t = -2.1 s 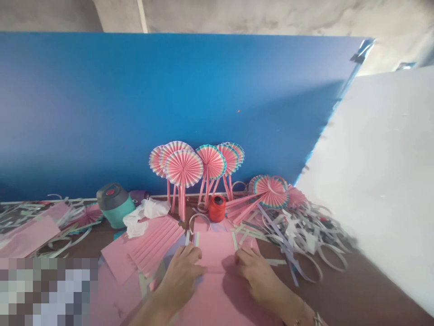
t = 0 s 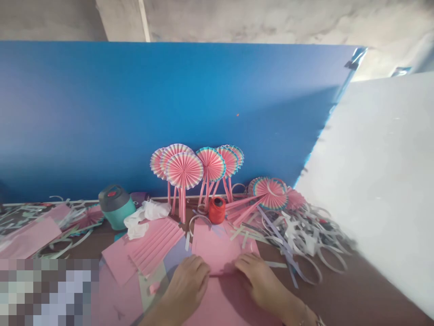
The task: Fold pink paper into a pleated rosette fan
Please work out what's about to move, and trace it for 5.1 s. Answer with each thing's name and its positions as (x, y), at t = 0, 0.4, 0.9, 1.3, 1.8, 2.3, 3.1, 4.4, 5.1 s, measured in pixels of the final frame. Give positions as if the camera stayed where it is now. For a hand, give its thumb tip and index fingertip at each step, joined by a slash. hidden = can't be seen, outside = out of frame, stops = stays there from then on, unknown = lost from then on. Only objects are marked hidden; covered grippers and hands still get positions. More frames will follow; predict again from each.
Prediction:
pink paper sheet with pastel edge strips: (216, 252) (216, 252) (216, 250) (216, 251) (215, 249) (216, 250) (202, 237) (218, 255) (218, 256)
left hand: (202, 273)/(208, 277) (204, 269)/(209, 273) (203, 264)/(206, 270) (203, 264)/(206, 270) (204, 274)/(222, 267) (187, 267)/(196, 275) (196, 261)/(199, 264) (202, 272)/(207, 278) (209, 275)/(209, 272)
right hand: (245, 279)/(235, 278) (244, 270)/(234, 272) (238, 261)/(239, 263) (240, 262)/(238, 261) (237, 272)/(225, 270) (249, 276)/(235, 273) (232, 282)/(222, 271) (246, 279)/(236, 276) (247, 279)/(236, 275)

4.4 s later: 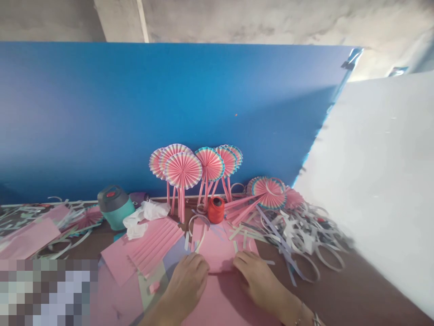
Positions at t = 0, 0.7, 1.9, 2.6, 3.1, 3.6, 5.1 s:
left hand: (201, 272)/(206, 277) (208, 274)/(208, 271) (199, 261)/(205, 266) (198, 265)/(207, 265) (203, 275)/(215, 269) unknown
right hand: (244, 278)/(235, 275) (246, 277)/(235, 274) (235, 256)/(237, 258) (239, 259)/(235, 260) (233, 267)/(226, 269) (243, 268)/(226, 264) (230, 275)/(225, 271)

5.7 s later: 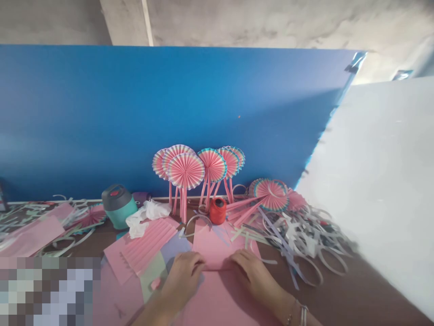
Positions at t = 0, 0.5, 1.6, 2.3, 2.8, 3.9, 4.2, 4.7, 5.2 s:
pink paper sheet with pastel edge strips: (217, 257) (217, 257) (218, 256) (218, 256) (215, 257) (210, 243) (213, 255) (219, 261) (219, 264)
left hand: (200, 265)/(205, 269) (199, 262)/(203, 268) (198, 258)/(205, 265) (201, 268)/(217, 263) (186, 266)/(198, 274) (205, 260)/(206, 262) (200, 259)/(207, 255) (213, 271)/(214, 273) (206, 279)/(209, 281)
right hand: (236, 268)/(227, 267) (232, 258)/(229, 264) (232, 255)/(231, 257) (233, 266)/(222, 264) (245, 274)/(227, 270) (226, 277)/(217, 266) (237, 281)/(227, 274) (227, 270)/(225, 269) (232, 275)/(230, 277)

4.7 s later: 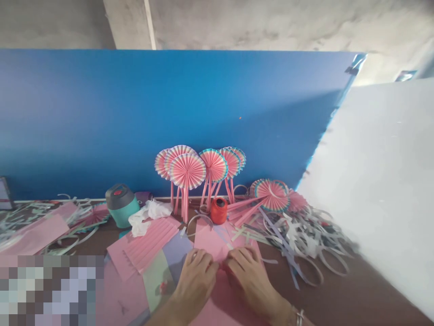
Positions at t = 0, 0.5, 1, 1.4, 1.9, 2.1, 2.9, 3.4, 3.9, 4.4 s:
left hand: (214, 269)/(216, 272) (207, 278)/(210, 280) (202, 263)/(207, 268) (201, 260)/(206, 265) (199, 260)/(205, 264) (200, 262)/(204, 264) (195, 263)/(199, 254) (196, 263)/(198, 256) (204, 268)/(217, 262) (191, 262)/(198, 269)
right hand: (228, 269)/(226, 268) (233, 274)/(231, 276) (235, 262)/(234, 269) (235, 259)/(234, 261) (234, 258)/(234, 261) (234, 258)/(234, 262) (236, 258)/(235, 259) (235, 257)/(235, 260) (233, 265)/(225, 265) (240, 272)/(224, 266)

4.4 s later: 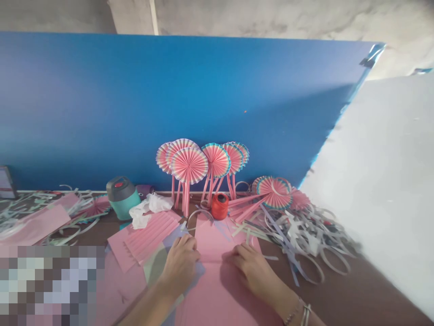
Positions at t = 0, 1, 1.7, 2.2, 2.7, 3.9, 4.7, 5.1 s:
pink paper sheet with pastel edge strips: (216, 256) (211, 244) (221, 258) (220, 259) (218, 258) (217, 256) (213, 238) (208, 248)
left hand: (191, 256)/(198, 262) (203, 252)/(205, 250) (208, 267)/(212, 267) (200, 264)/(208, 268) (202, 257)/(207, 261) (194, 259)/(199, 265) (204, 252)/(203, 251) (205, 253)/(202, 254)
right hand: (240, 266)/(224, 261) (231, 276)/(224, 268) (232, 262)/(229, 265) (243, 271)/(230, 265) (240, 260)/(225, 256) (240, 267)/(228, 260) (237, 260)/(227, 255) (233, 271)/(229, 251)

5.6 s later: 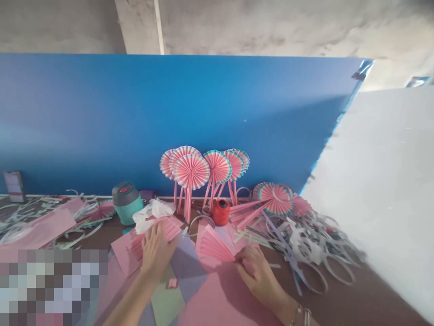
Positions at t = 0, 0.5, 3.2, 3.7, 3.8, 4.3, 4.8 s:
pink paper sheet with pastel edge strips: (216, 246) (217, 246) (220, 261) (235, 239) (232, 242) (218, 247) (223, 245)
pleated pink paper sheet: (155, 238) (157, 237) (199, 271) (206, 251) (207, 255) (207, 257) (205, 252)
left hand: (174, 235)/(166, 222) (167, 239)/(162, 232) (212, 278)/(216, 276) (207, 246)/(209, 246) (209, 248)/(211, 257) (213, 254)/(211, 251) (220, 263)/(220, 265)
right hand: (239, 262)/(238, 266) (239, 261)/(238, 263) (237, 275)/(236, 269) (247, 268)/(247, 264) (246, 272)/(247, 267) (238, 263)/(237, 264) (229, 285)/(227, 262)

